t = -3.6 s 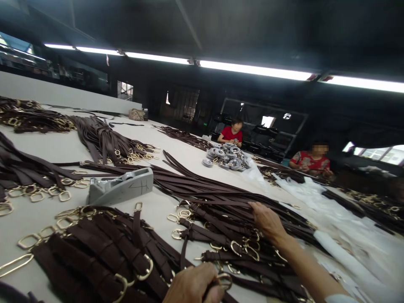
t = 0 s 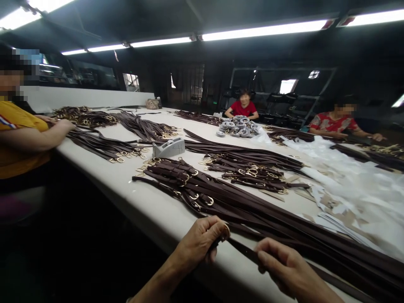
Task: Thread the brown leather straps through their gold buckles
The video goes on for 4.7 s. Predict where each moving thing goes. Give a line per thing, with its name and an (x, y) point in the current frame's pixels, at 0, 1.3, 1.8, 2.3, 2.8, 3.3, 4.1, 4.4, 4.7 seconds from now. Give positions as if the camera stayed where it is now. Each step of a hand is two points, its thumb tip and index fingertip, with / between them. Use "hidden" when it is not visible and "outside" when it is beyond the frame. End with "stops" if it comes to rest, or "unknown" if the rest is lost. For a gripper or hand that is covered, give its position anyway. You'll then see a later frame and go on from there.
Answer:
short brown strap with gold buckle: (218, 237) (205, 228) (209, 232) (217, 229) (229, 244) (258, 286) (258, 283) (268, 284) (270, 289)
long brown leather strap: (297, 268) (241, 268) (242, 265) (244, 263) (245, 260) (273, 265) (288, 270) (299, 281) (303, 287)
left hand: (227, 220)/(228, 236) (209, 209)/(218, 214) (214, 226)/(220, 217) (215, 228)/(222, 217) (239, 248)/(242, 236) (271, 276)/(271, 279) (270, 272)/(262, 284) (284, 280)/(280, 278) (286, 285)/(281, 276)
right hand: (252, 248)/(252, 258) (235, 250)/(242, 266) unknown

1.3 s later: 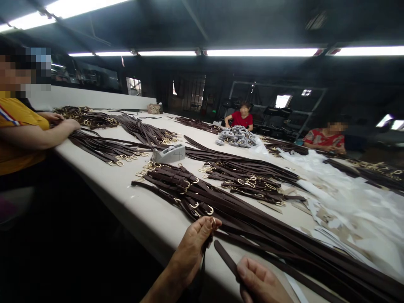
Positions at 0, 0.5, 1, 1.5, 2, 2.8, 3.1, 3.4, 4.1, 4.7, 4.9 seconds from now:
short brown strap with gold buckle: (208, 238) (211, 242) (219, 240) (231, 256) (260, 301) (260, 299) (270, 299) outside (268, 290) (250, 277) (244, 268)
long brown leather strap: (243, 282) (244, 279) (245, 276) (247, 273) (275, 279) (290, 285) (301, 297) (305, 302) outside (271, 296) (265, 298)
left hand: (212, 219)/(220, 224) (216, 236)/(222, 227) (218, 238)/(223, 227) (242, 260)/(244, 247) (274, 290)/(273, 294) (272, 286)/(263, 300) (286, 294)/(281, 293) (289, 300)/(282, 291) (282, 297)/(277, 281) (257, 298)/(263, 284) (250, 289)/(252, 272)

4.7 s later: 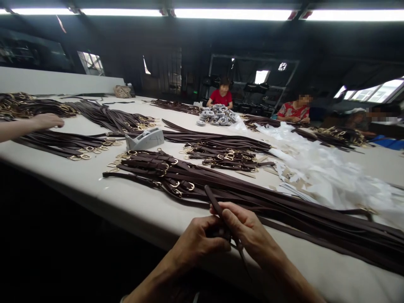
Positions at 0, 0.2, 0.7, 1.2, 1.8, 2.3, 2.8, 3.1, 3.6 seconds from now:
short brown strap with gold buckle: (221, 233) (215, 228) (212, 235) (204, 227) (200, 223) (199, 231) (200, 223) (206, 219) (204, 242)
long brown leather strap: (237, 242) (232, 245) (228, 241) (223, 229) (229, 238) (227, 235) (229, 247) (245, 255) (248, 267)
left hand: (226, 247)/(232, 235) (221, 241)/(224, 229) (226, 253)/(225, 235) (204, 235)/(204, 229) (196, 218)/(189, 231) (195, 225)/(189, 238) (201, 221)/(197, 221) (194, 238)/(198, 227) (209, 255)/(212, 239)
right hand: (223, 212)/(214, 213) (223, 208)/(227, 228) (223, 233)/(239, 250) (213, 237)/(214, 228) (217, 229)/(216, 222) (218, 239)/(218, 233) (206, 218)/(208, 245) (224, 210)/(223, 232) (216, 240)/(229, 258)

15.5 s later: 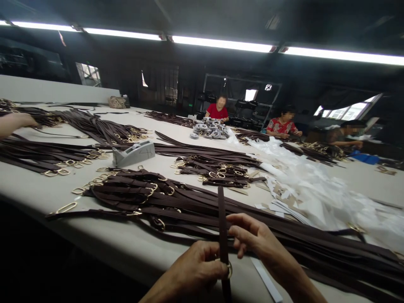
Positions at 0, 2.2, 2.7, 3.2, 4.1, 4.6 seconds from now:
short brown strap with gold buckle: (226, 271) hidden hidden (202, 269) hidden hidden
long brown leather strap: (225, 257) hidden hidden (227, 273) hidden hidden

